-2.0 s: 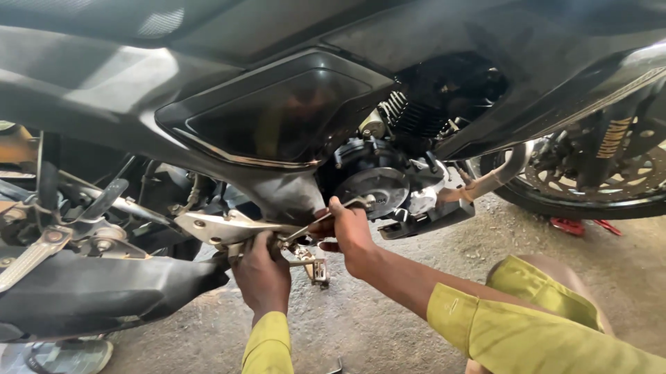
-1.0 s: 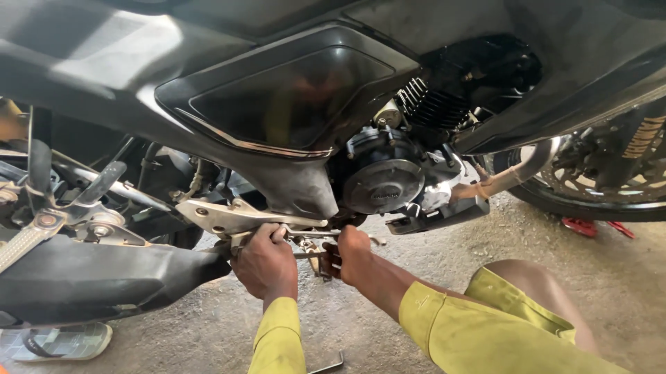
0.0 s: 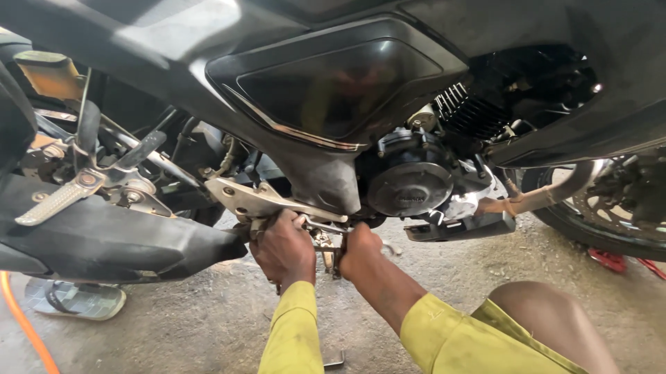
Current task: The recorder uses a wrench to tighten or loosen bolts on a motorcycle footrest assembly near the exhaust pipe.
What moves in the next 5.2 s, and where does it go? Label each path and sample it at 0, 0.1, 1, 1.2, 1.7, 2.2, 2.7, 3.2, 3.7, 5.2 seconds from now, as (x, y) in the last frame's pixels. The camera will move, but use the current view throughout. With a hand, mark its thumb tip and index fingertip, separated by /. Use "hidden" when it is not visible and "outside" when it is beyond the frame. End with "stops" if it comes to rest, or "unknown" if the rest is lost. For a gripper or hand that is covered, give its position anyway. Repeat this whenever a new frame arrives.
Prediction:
silver ring wrench: (350, 234) (355, 220) (264, 187) (245, 183) (222, 204) (219, 200) (226, 210) (326, 196) (342, 214) (343, 232)
left hand: (296, 225)/(295, 219) (299, 217)/(301, 220) (284, 253)/(283, 253) (280, 267)/(279, 265) (289, 223)/(286, 222) (288, 214)/(286, 214) (276, 215)/(275, 211) (304, 223)/(300, 218) (294, 220)/(284, 212) (283, 222)/(284, 224)
right hand: (356, 230)/(349, 232) (345, 207)/(341, 212) (263, 240)/(271, 212) (257, 235)/(273, 183) (235, 237)/(240, 222) (242, 207)/(251, 194) (244, 227)/(252, 210) (319, 186)/(310, 198) (353, 199)/(331, 207) (343, 230)/(338, 228)

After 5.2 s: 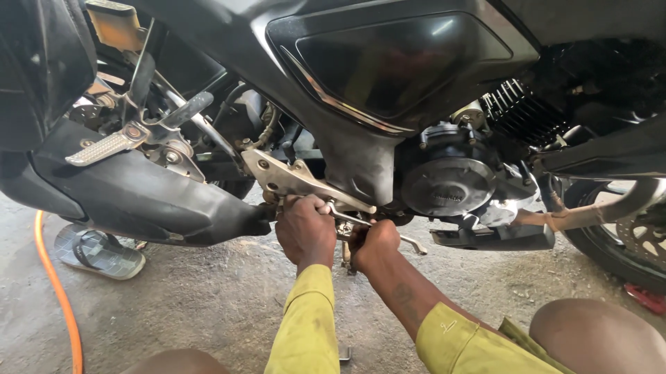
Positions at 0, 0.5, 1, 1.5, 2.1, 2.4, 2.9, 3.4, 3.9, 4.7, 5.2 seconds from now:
silver ring wrench: (375, 226) (373, 231) (389, 222) (293, 172) (379, 198) (389, 199) (353, 223) (349, 215) (276, 173) (302, 172) (360, 169)
left hand: (320, 205)/(321, 208) (321, 204)/(315, 207) (324, 202)/(315, 207) (325, 205)/(308, 195) (336, 207)/(324, 199) (323, 205)/(321, 200) (320, 209)/(313, 208) (319, 206)/(307, 205) (325, 207)/(312, 199) (329, 200)/(320, 192) (326, 211)/(316, 203)
right hand: (375, 224)/(370, 221) (369, 226)/(362, 224) (351, 201)/(352, 204) (295, 212)/(313, 178) (367, 190)/(350, 197) (380, 186)/(357, 197) (358, 225)/(359, 223) (356, 207)/(354, 213) (288, 198)/(303, 188) (302, 183)/(313, 188) (342, 177)/(335, 192)

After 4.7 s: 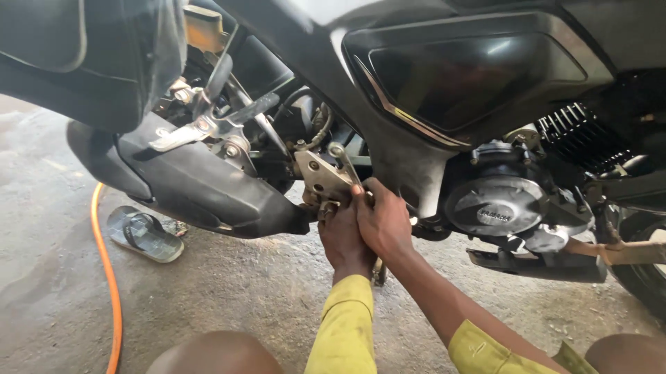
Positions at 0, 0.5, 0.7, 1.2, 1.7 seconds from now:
silver ring wrench: (353, 175) (412, 177) (426, 190) (435, 228) (431, 233)
left hand: (376, 205)/(366, 196) (370, 216)/(361, 206) (365, 211)/(362, 203) (384, 225)/(369, 212) (376, 218)/(371, 217)
right hand: (353, 185)/(361, 191) (394, 183)/(383, 197) (408, 191)/(391, 203) (425, 220)/(408, 224) (425, 222)/(402, 223)

